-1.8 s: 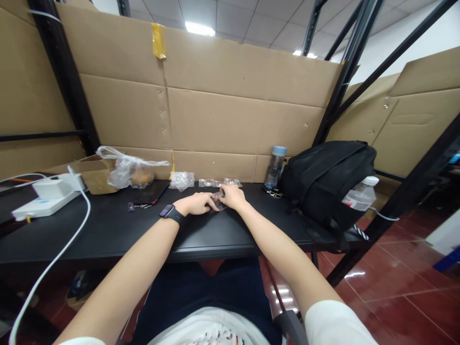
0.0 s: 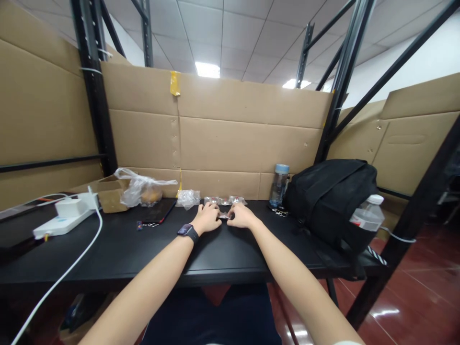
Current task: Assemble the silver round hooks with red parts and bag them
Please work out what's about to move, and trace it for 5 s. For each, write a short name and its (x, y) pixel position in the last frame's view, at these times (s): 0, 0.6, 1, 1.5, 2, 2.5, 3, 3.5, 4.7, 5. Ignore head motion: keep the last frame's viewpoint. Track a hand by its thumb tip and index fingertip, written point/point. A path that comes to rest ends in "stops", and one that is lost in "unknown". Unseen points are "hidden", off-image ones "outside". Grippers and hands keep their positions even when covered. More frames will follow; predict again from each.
small clear plastic bag of hooks: (224, 216) (224, 208) (224, 207) (225, 194) (225, 199) (235, 201) stops
silver round hook: hidden hidden hidden (238, 216) (238, 216) (238, 216) (240, 215) (226, 204) (220, 202) (220, 203)
left hand: (219, 219)/(220, 218) (217, 210)/(218, 210) (217, 207)/(218, 208) (195, 202)/(198, 201) (200, 213)/(204, 212) (211, 217)/(212, 219) (214, 218)/(214, 221) (216, 206)/(217, 204) (216, 201)/(217, 202) (220, 204)/(220, 205)
right hand: (228, 221)/(228, 218) (229, 209)/(227, 213) (227, 212)/(227, 210) (227, 196)/(229, 195) (228, 200)/(228, 197) (241, 223)/(237, 211) (243, 222)/(237, 213) (223, 213)/(222, 199) (219, 206)/(219, 202) (222, 205)/(223, 206)

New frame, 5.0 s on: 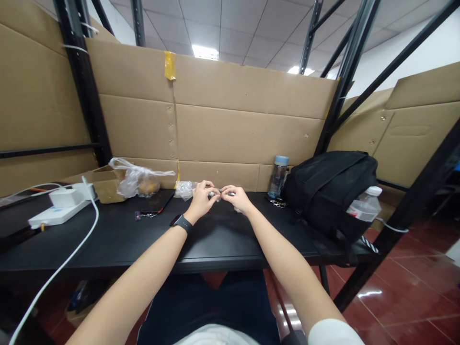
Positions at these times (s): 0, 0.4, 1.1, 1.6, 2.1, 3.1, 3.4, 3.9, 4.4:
silver round hook: (220, 194) (221, 198) (225, 207) stops
silver round hook: hidden hidden hidden (240, 205) (239, 203) (223, 192) (220, 192) stops
small red plastic part: (218, 195) (222, 201) (226, 203) (226, 203) (226, 203) (226, 203) hidden hidden hidden
left hand: (219, 195)/(220, 196) (223, 207)/(223, 203) (206, 208)/(205, 208) (210, 198)/(210, 199) (213, 197)/(212, 200) (215, 193)/(215, 193) stops
right hand: (222, 196)/(222, 197) (224, 202)/(223, 202) (233, 210)/(231, 203) (240, 214)/(236, 205) (238, 210)/(235, 203) (220, 199)/(221, 188) (217, 199)/(219, 189) (218, 198)/(221, 195) (218, 195)/(220, 196)

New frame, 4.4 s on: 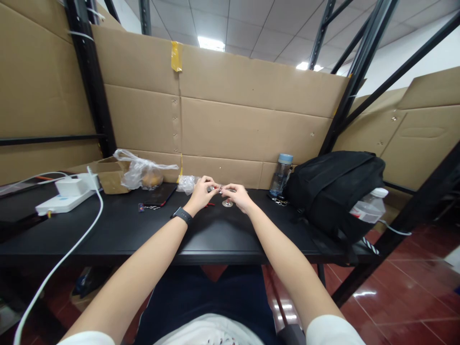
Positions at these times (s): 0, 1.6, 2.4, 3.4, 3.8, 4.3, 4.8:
small clear plastic bag: hidden hidden (188, 183) (222, 190) stops
silver round hook: (221, 191) (222, 203) (221, 214) (222, 217) hidden hidden hidden
small red plastic part: (219, 190) (226, 202) (224, 210) (223, 212) hidden hidden hidden
right hand: (221, 190)/(222, 191) (227, 199)/(227, 201) (226, 211)/(225, 211) (229, 203)/(228, 204) (229, 198)/(228, 200) (224, 186)/(224, 188) (222, 191)/(222, 183)

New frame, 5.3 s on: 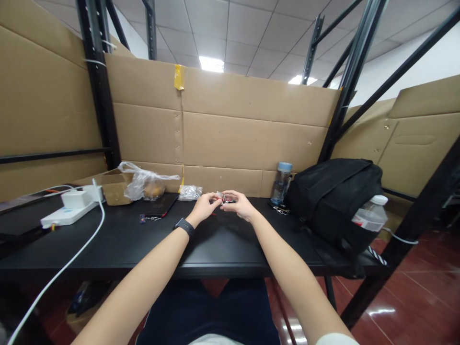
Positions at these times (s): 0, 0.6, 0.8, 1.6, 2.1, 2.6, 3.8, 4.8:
small clear plastic bag: (221, 199) (222, 201) (222, 207) (224, 211) (222, 210) (222, 210) (223, 214) (221, 208)
left hand: (221, 201)/(222, 199) (216, 209)/(219, 202) (219, 212)/(220, 214) (213, 217)/(226, 222) (213, 218)/(225, 222) (213, 219)/(225, 222) (209, 219)/(224, 224) (215, 208)/(214, 208)
right hand: (224, 206)/(223, 193) (233, 203)/(234, 192) (232, 206)/(233, 196) (231, 223)/(235, 219) (228, 218)/(231, 216) (229, 220)/(228, 219) (226, 208)/(226, 202) (227, 213)/(226, 207)

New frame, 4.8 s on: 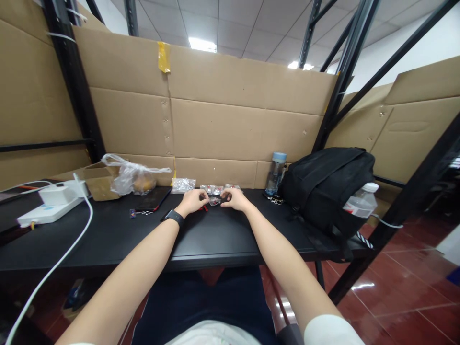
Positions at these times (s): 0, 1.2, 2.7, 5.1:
small clear plastic bag: (215, 200) (215, 201) (211, 189) (203, 188)
left hand: (208, 200)/(207, 200) (208, 202)/(212, 203) (204, 188)/(202, 190) unknown
right hand: (221, 205)/(220, 199) (222, 202)/(217, 203) (217, 190)/(214, 183) (234, 205)/(234, 201)

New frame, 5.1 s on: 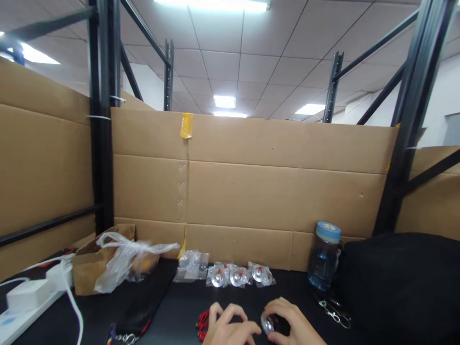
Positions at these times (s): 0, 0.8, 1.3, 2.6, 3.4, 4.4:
silver round hook: (267, 325) (256, 285) (239, 301) (237, 303) (239, 326) (241, 326)
silver round hook: hidden (273, 330) hidden hidden hidden (264, 309)
small red plastic part: hidden (235, 281) (234, 290) (236, 300) (242, 311) (243, 312)
right hand: (268, 337)/(266, 320) (253, 288)/(255, 275) (238, 313)/(241, 288) (238, 303)/(237, 304) (244, 306)/(243, 309) (264, 324)/(259, 303)

